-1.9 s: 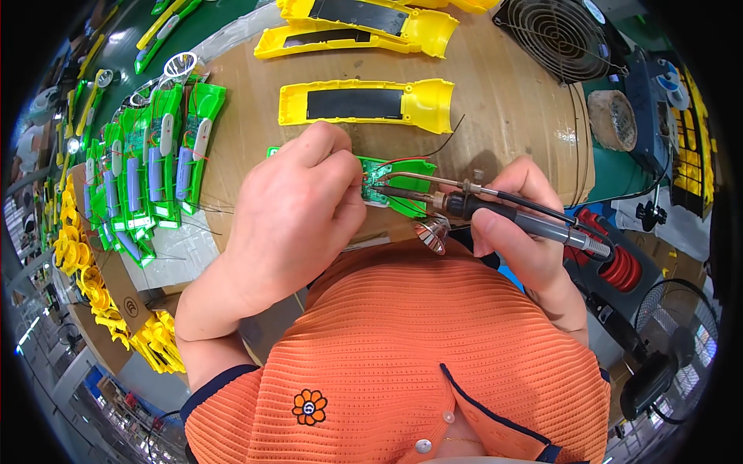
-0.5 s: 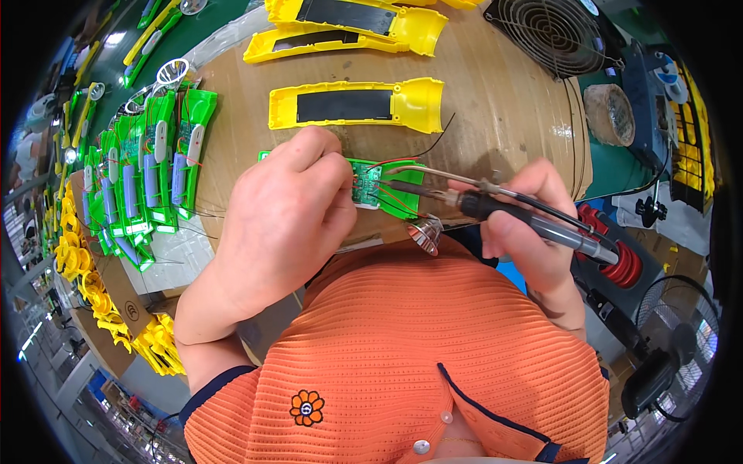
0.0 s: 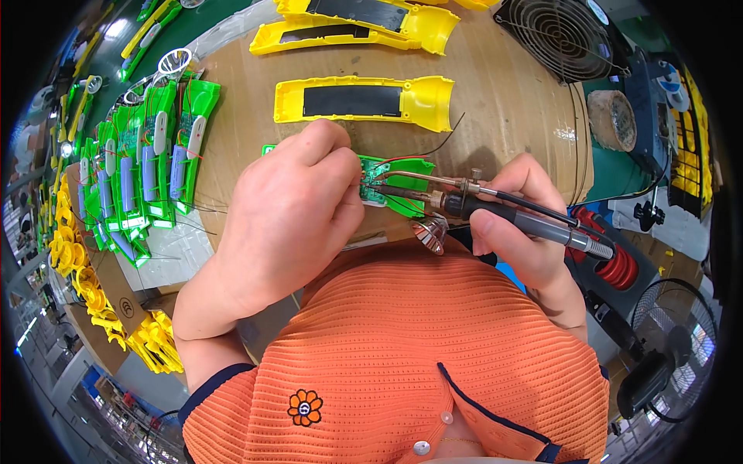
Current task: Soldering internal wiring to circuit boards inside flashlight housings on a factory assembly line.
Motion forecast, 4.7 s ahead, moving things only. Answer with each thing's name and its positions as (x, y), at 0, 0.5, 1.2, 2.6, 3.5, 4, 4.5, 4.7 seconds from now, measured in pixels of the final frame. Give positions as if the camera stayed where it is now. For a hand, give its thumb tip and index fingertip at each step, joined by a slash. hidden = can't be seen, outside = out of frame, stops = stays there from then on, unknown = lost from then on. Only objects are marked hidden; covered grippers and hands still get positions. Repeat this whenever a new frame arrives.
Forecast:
soldering iron with solder feed tube: (493, 211) (492, 215) (560, 174) (515, 148) (498, 151) (501, 149) (543, 152) (545, 163)
left hand: (350, 190)/(345, 181) (349, 187)/(345, 180) (348, 192)/(345, 183) (358, 126)/(366, 121) (351, 129)/(361, 125) stops
right hand: (472, 219)/(492, 200) (472, 226)/(489, 203) (576, 175)/(576, 173) (512, 147)/(521, 139) (487, 153)/(500, 144) (498, 149)/(508, 143) (551, 152)/(556, 141) (554, 163)/(557, 153)

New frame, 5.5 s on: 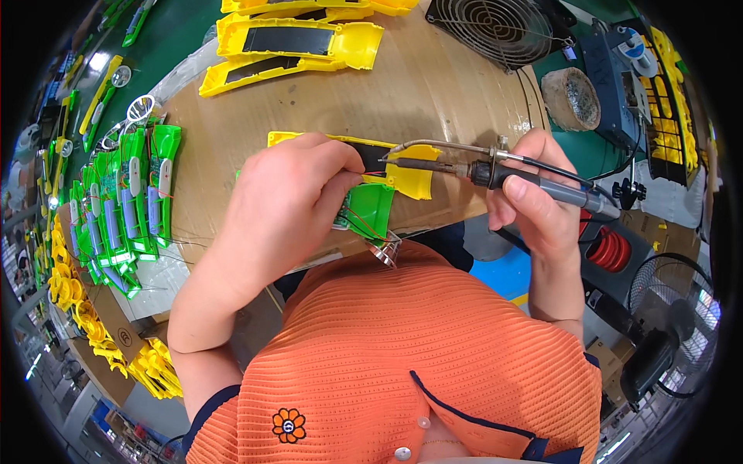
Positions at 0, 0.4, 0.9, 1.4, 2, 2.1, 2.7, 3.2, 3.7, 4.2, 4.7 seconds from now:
soldering iron with solder feed tube: (502, 177) (493, 177) (486, 174) (502, 174) (506, 162) (510, 163) (494, 165) (480, 129) (478, 144) (492, 178) (453, 200)
green flashlight housing with circuit board: (348, 209) (348, 209) (348, 209) (348, 209) (348, 209) (348, 209) (362, 209) (335, 176) (300, 187) (300, 186) (314, 182)
yellow housing shell with black panel: (365, 157) (365, 157) (365, 157) (365, 157) (365, 157) (365, 157) (371, 158) (341, 126) (315, 124) stops
left hand: (349, 176)/(349, 166) (345, 175)/(343, 169) (349, 173)/(340, 170) (346, 171)/(340, 167) (351, 170)/(345, 166) (352, 171)/(346, 166) (348, 168)/(339, 163) (317, 141)/(310, 137) (242, 184)/(241, 167) (238, 244)/(247, 223) (292, 217)/(298, 202)
right hand: (517, 177)/(521, 162) (480, 186)/(494, 170) (470, 181)/(484, 168) (487, 180)/(501, 168) (493, 171)/(504, 158) (499, 168)/(509, 154) (510, 165)/(504, 164) (487, 124)/(492, 138) (490, 138)/(493, 143) (504, 181)/(508, 170) (463, 200)/(474, 182)

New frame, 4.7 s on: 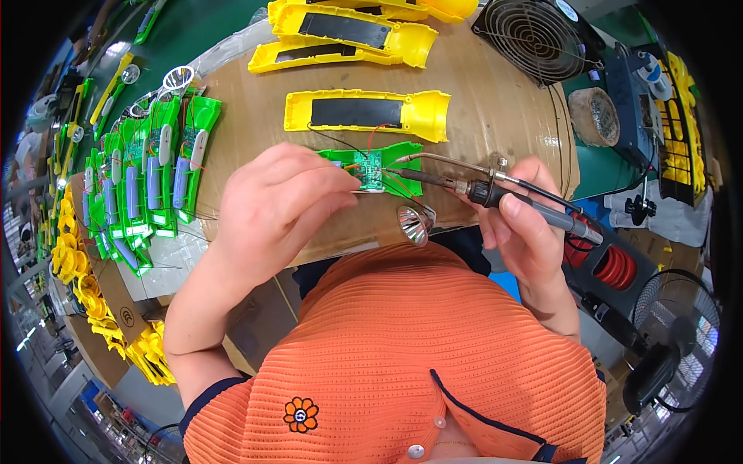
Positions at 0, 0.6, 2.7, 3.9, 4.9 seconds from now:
soldering iron with solder feed tube: (493, 197) (490, 205) (485, 207) (543, 144) (547, 148)
green flashlight housing with circuit board: (358, 169) (362, 169) (368, 168) (349, 177) (175, 29)
yellow housing shell with black panel: (366, 113) (366, 113) (366, 113) (344, 139) (172, 12)
yellow housing shell with black panel: (324, 53) (324, 53) (324, 53) (324, 53) (338, 71)
left hand: (337, 200)/(347, 184) (345, 186)/(350, 178) (346, 184)/(349, 178) (292, 187)/(335, 125) (286, 107)/(290, 91)
right hand: (503, 197)/(513, 183) (486, 210)/(502, 198) (468, 211)/(486, 199) (557, 151)/(557, 148) (557, 152)/(558, 151)

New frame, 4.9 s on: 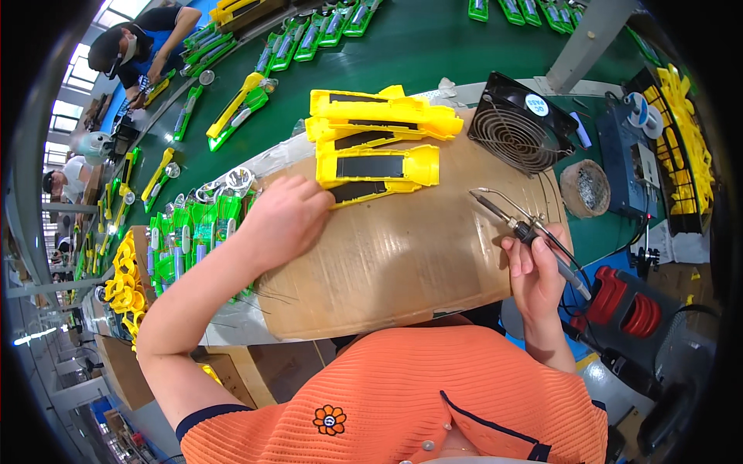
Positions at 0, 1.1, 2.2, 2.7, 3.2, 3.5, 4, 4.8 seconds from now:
soldering iron with solder feed tube: (531, 237) (543, 239) (540, 243) (533, 239) (522, 274) (475, 302) (456, 290) (451, 293)
yellow housing shell with black panel: (376, 166) (426, 202) (380, 197) stops
yellow housing shell with black panel: (362, 190) (388, 244) stops
green flashlight housing with circuit board: hidden hidden (249, 53) (325, 259) (362, 287) (365, 285) stops
left hand: (325, 217)/(327, 205) (403, 215)/(423, 193) (246, 58)/(238, 56) (283, 284)/(286, 239) (342, 293)/(352, 276) (358, 289)/(362, 278) (358, 286)/(357, 279) (357, 287)/(356, 281)
right hand: (539, 239)/(541, 237) (555, 243)/(554, 245) (553, 245)/(554, 238) (548, 243)/(546, 246) (538, 281)/(540, 272) (484, 303)/(492, 291) (456, 292)/(467, 281) (444, 298)/(458, 287)

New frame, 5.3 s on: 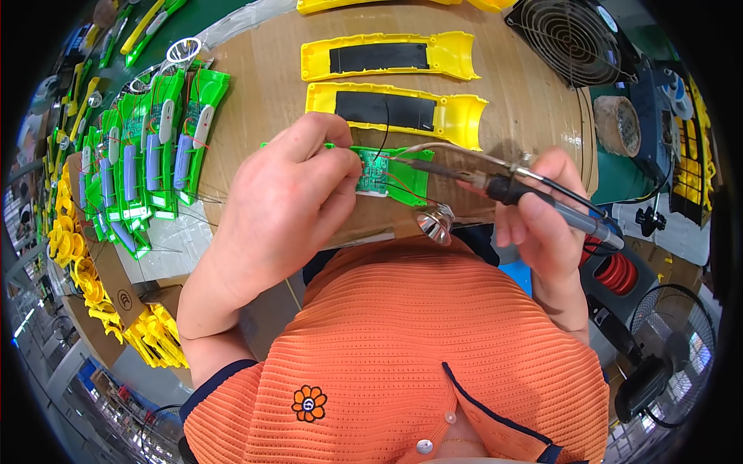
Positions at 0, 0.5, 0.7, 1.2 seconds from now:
soldering iron with solder feed tube: (513, 193) (559, 160) (546, 151) (518, 140)
yellow housing shell with black panel: (394, 110) (397, 110) (413, 111) (413, 111)
left hand: (347, 181)/(347, 172) (339, 129)/(349, 96) (391, 124)/(401, 103) (346, 128)/(349, 121)
right hand: (525, 198)/(535, 182) (578, 164)/(573, 157) (563, 158)/(565, 148) (524, 145)/(530, 132)

